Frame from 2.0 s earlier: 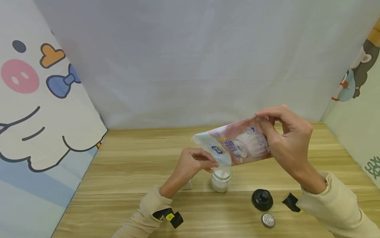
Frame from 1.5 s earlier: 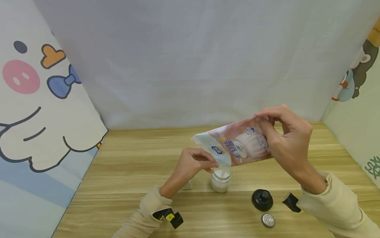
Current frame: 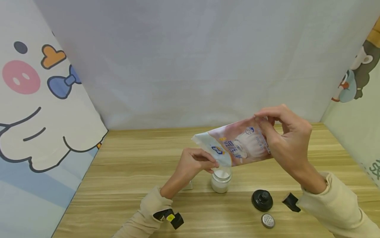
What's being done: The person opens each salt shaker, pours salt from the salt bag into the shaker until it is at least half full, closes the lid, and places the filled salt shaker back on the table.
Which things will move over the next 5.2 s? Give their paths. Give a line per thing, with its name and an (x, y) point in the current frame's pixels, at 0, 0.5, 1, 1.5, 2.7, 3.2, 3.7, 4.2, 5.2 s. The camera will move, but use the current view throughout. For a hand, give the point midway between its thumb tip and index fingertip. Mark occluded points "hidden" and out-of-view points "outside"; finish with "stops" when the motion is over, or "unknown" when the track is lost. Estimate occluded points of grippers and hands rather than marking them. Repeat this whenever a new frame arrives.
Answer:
right hand: (252, 117) (252, 117) (252, 117) (252, 117) (251, 117) (251, 117) (251, 117) (250, 117) (264, 125)

